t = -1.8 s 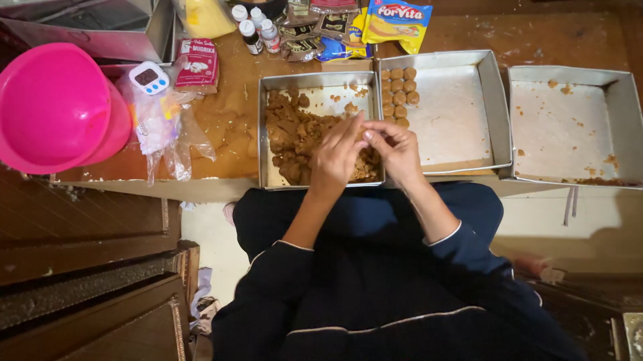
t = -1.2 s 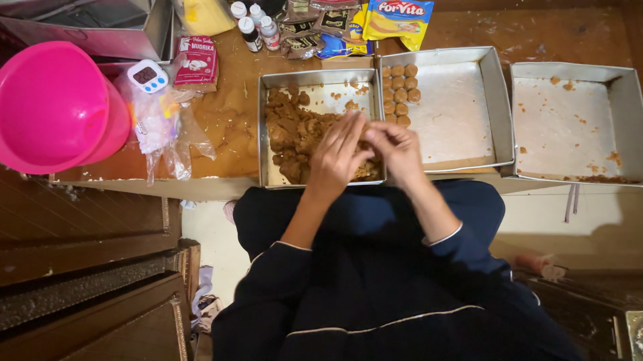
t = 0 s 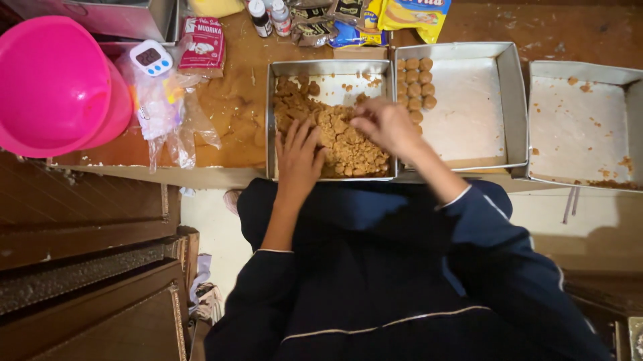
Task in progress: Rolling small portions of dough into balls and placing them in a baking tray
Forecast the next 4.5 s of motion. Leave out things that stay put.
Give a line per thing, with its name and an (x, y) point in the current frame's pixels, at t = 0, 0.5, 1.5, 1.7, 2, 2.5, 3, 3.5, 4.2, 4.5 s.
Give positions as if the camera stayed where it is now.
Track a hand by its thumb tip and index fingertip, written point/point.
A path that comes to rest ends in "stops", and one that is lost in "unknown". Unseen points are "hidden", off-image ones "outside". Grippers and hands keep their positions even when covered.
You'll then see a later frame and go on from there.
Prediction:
left hand: (325, 150)/(318, 127) (326, 150)/(319, 129) (327, 149)/(319, 128) (327, 149)/(320, 129) (327, 150)/(319, 128) (327, 150)/(319, 130) (327, 147)/(318, 129) (361, 140)/(362, 123) (353, 131)/(356, 126) (361, 139)/(361, 132)
right hand: (352, 125)/(357, 117) (335, 136)/(337, 117) (339, 126)/(338, 123) (348, 125)/(348, 124) (356, 132)/(359, 136) (355, 141)/(353, 120) (365, 129)/(363, 112) (354, 140)/(359, 121) (366, 135)/(365, 121) (362, 136)/(361, 123)

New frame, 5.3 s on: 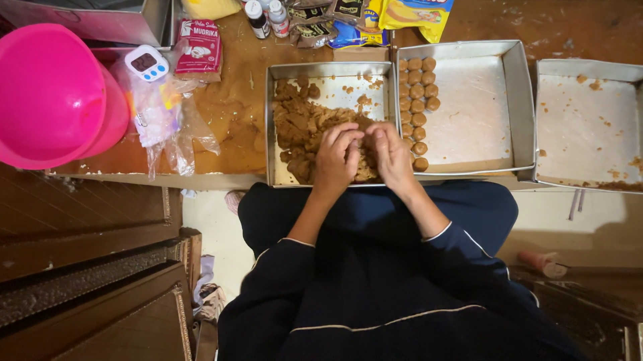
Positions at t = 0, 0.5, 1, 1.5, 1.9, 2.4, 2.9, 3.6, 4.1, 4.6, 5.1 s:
small brown dough ball: (370, 141) (374, 143) (369, 131) (366, 137) (362, 138) (365, 142) (363, 146) (357, 136) (367, 142) (377, 143) (383, 136)
left hand: (354, 142)/(362, 135) (355, 142)/(361, 134) (359, 140)/(359, 128) (362, 141)/(357, 131) (367, 143)/(359, 127) (365, 141)/(363, 127) (363, 146)/(360, 134) (357, 134)/(353, 125) (363, 142)/(363, 140) (352, 137)/(356, 132) (352, 137)/(355, 133)
right hand: (380, 130)/(368, 129) (383, 131)/(374, 150) (362, 138)/(366, 119) (359, 144)/(361, 123) (360, 145)/(360, 126) (358, 144)/(361, 136) (359, 143)/(359, 140) (355, 149)/(362, 122) (360, 144)/(358, 131) (382, 134)/(372, 139) (376, 138)/(376, 129)

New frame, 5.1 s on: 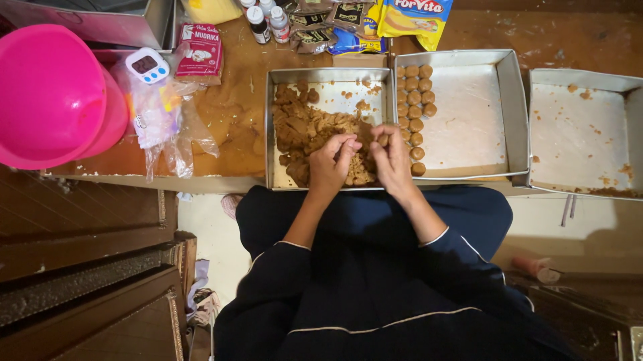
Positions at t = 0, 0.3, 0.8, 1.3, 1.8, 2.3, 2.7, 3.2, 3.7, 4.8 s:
small brown dough ball: (382, 140) (380, 146) (376, 151) (377, 148) (378, 153) (377, 144) (381, 142) (386, 141) (373, 141) (367, 141)
left hand: (351, 141)/(355, 137) (351, 141)/(355, 137) (351, 141)/(356, 138) (351, 141)/(357, 137) (351, 141)/(356, 137) (351, 141)/(355, 136) (352, 141)/(356, 137) (354, 142)/(359, 137) (382, 143)/(383, 133) (368, 140)/(364, 130)
right hand: (375, 143)/(375, 134) (382, 140)/(371, 144) (372, 141)/(368, 159) (373, 142)/(365, 144) (372, 145)/(372, 162) (385, 135)/(372, 131) (382, 139)/(377, 160) (377, 141)/(373, 138) (362, 149)/(378, 119) (359, 151)/(368, 128)

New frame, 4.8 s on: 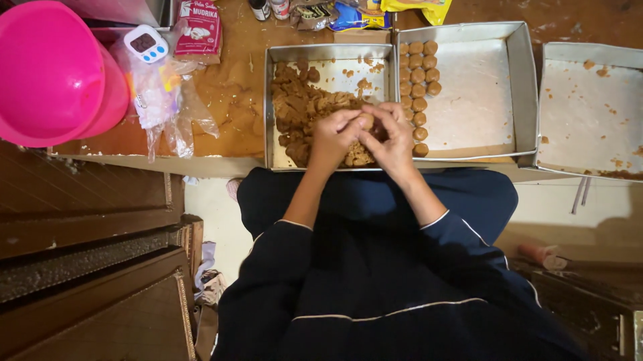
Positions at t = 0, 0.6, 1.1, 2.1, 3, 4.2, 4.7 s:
small brown dough ball: (366, 120) (362, 114) (363, 120) (361, 119) (358, 124) (367, 118) (435, 105)
left hand: (367, 120)/(363, 109) (368, 120)/(364, 105) (353, 120)/(357, 107) (365, 121)/(361, 109) (361, 125)/(358, 111) (372, 130)/(372, 101) (353, 132)/(350, 109)
right hand: (358, 131)/(367, 107) (361, 124)/(367, 107) (355, 128)/(367, 110) (360, 125)/(367, 107) (351, 131)/(359, 107) (363, 123)/(363, 113) (433, 107)/(440, 99)

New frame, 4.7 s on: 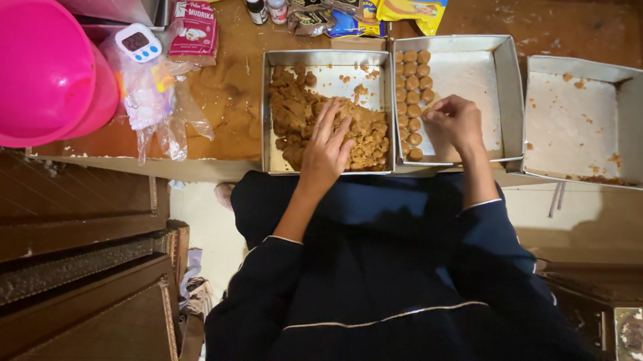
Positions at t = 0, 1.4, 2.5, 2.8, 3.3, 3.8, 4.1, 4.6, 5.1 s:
left hand: (354, 138)/(351, 116) (352, 141)/(326, 107) (345, 144)/(328, 111) stops
right hand: (427, 115)/(433, 108) (356, 132)/(351, 117) (352, 140)/(349, 131) (346, 141)/(337, 131) (365, 118)/(356, 112) (357, 123)/(363, 131) (350, 125)/(350, 125) (353, 126)/(354, 111) (350, 132)/(352, 114)

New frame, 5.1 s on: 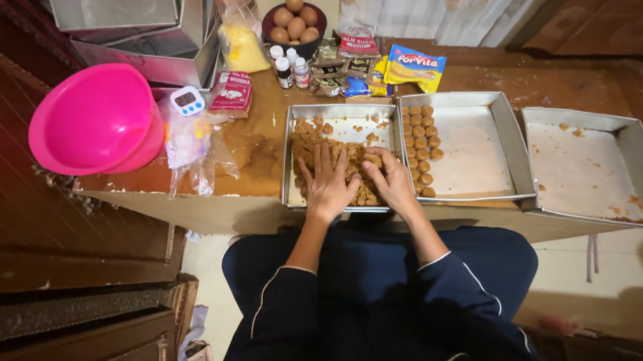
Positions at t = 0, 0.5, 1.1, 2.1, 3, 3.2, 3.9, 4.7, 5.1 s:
small brown dough ball: (373, 160) (376, 170) (371, 173) (384, 171) (393, 157) (390, 167) (392, 167) (392, 171) (383, 164)
right hand: (364, 165)/(366, 150) (372, 170)/(369, 162) (364, 173)/(363, 165) (372, 170)/(372, 170) (387, 158)/(390, 146) (396, 154)/(382, 169) (398, 156)/(389, 159) (398, 157)/(383, 176) (373, 165)/(377, 153)

